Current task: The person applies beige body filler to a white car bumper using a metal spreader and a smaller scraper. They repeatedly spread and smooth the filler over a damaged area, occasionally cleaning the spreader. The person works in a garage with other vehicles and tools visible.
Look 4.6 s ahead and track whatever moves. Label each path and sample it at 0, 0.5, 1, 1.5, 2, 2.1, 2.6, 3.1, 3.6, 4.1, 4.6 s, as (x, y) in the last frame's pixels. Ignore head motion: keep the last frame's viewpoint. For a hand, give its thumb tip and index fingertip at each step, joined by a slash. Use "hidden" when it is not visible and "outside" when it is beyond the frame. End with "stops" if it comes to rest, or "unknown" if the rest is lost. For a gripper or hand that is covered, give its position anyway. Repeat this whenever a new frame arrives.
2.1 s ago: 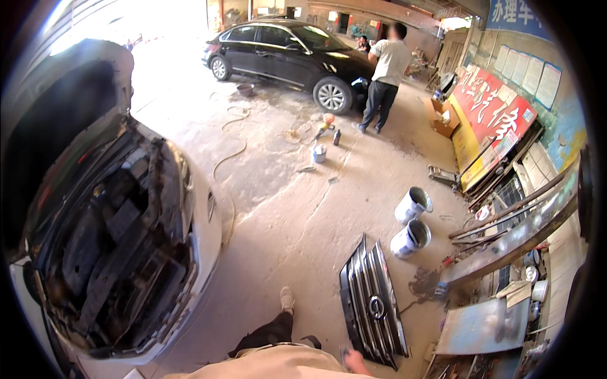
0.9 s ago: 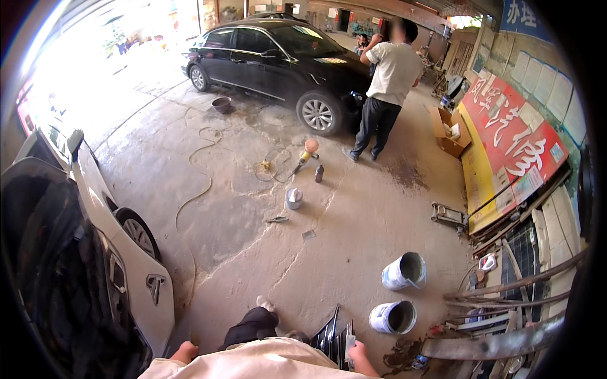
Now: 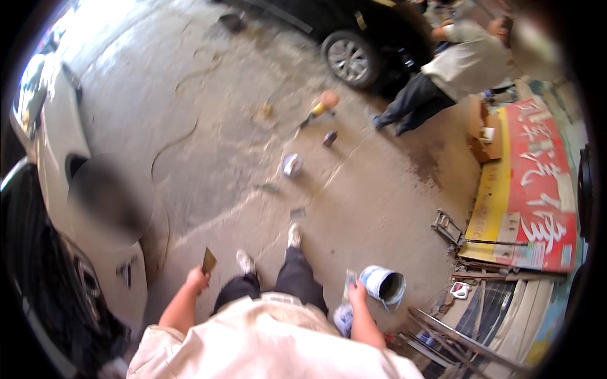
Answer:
putty knife with handle: (208, 262) (208, 276) (241, 238) (255, 225) (248, 218) stops
large rectangular metal spreader: (350, 284) (338, 214) (286, 223) (273, 213) (254, 188) (253, 183) (252, 180) (248, 182) (253, 183) (250, 166) (231, 153)
small dark metal scraper: (298, 214) (298, 214) (298, 214) (298, 214) (298, 214) (298, 214) (298, 214) (298, 214) (298, 216) (281, 196) (249, 158)
left hand: (206, 275)/(204, 274) (214, 284)/(210, 282) (245, 243)/(243, 243) (252, 231)/(249, 225) (244, 206)/(243, 204) (248, 200)/(248, 199) (255, 193)/(256, 192) (249, 191)/(250, 193) (250, 194)/(249, 196) (244, 178)/(243, 179) (222, 165)/(223, 165)
right hand: (349, 284)/(352, 281) (340, 216)/(343, 211) (286, 222)/(289, 219) (272, 209)/(271, 209) (256, 185)/(252, 184) (255, 180)/(253, 179) (254, 178)/(253, 178) (280, 187)/(281, 184) (302, 222)/(300, 211) (282, 200)/(287, 197) (257, 148)/(254, 143)

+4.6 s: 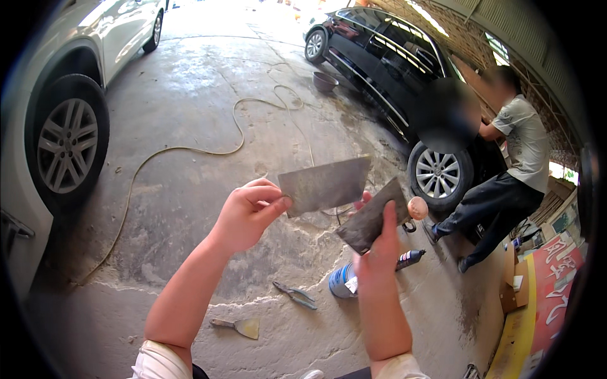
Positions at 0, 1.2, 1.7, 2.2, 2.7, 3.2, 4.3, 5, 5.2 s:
large rectangular metal spreader: (324, 187) (296, 256) (298, 237) (306, 235) (304, 235) (307, 237) (309, 243) (305, 247) (303, 250)
small dark metal scraper: (373, 218) (335, 248) (329, 258) (322, 255) (323, 258) (327, 254) (339, 252) (345, 248) (346, 247)
left hand: (286, 203)/(286, 206) (265, 306)/(312, 183) (293, 297)/(293, 162) (307, 273)/(292, 179) (310, 270)/(292, 183) (314, 270)/(317, 207) (306, 283)/(323, 228) (294, 285)/(317, 230) (286, 290)/(316, 231)
right hand: (388, 206)/(376, 196) (334, 241)/(328, 224) (334, 244)/(337, 227) (327, 240)/(326, 224) (328, 241)/(328, 227) (330, 238)/(328, 227) (341, 234)/(341, 225) (347, 232)/(345, 221) (348, 231)/(346, 220)

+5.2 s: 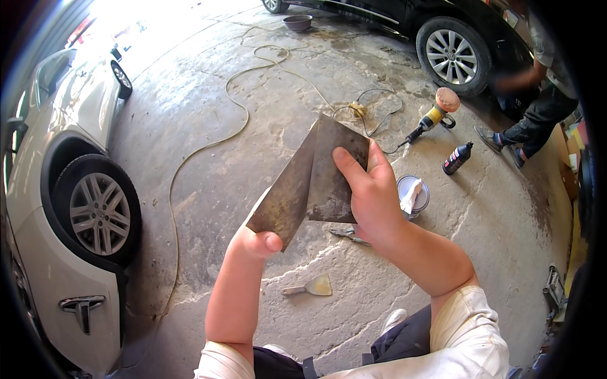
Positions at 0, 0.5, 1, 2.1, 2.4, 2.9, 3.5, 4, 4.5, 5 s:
large rectangular metal spreader: (285, 194) (275, 198) (276, 181) (291, 203) (302, 191) (298, 169) (268, 171) (267, 175) (290, 162) (278, 184)
small dark metal scraper: (337, 171) (336, 169) (351, 159) (315, 197) (339, 170) (333, 152) (317, 179) (327, 172) (335, 161) (332, 165)
left hand: (271, 247)/(302, 166) (238, 241)/(283, 166) (239, 198)/(299, 148) (311, 204)/(334, 189) (311, 199)/(327, 178) (284, 163)/(288, 168) (244, 164)/(257, 162) (250, 171)/(258, 169) (283, 167)/(289, 156) (222, 181)/(294, 143)
right hand: (340, 149)/(339, 138) (335, 154)/(340, 139) (348, 150)/(362, 129) (313, 188)/(321, 169) (349, 153)/(345, 141) (340, 162)/(342, 139) (327, 186)/(317, 169) (335, 178)/(330, 163) (338, 150)/(343, 142) (330, 158)/(334, 142)

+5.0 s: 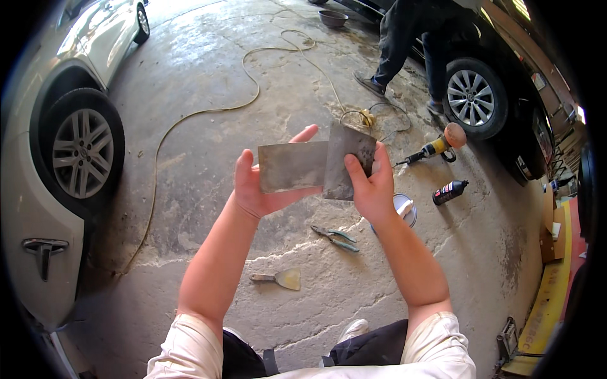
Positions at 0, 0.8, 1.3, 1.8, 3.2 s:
large rectangular metal spreader: (296, 166) (307, 187) (299, 188) (320, 175) (304, 189)
small dark metal scraper: (348, 162) (347, 178) (337, 185) (353, 172) (340, 180)
left hand: (242, 145)/(318, 130) (320, 218)/(339, 174) (313, 189)/(335, 180) (352, 196)/(350, 181) (329, 204)/(345, 167)
right hand: (350, 155)/(356, 141) (335, 170)/(359, 162) (327, 178)/(350, 165) (335, 174)/(364, 168) (325, 177)/(355, 163)

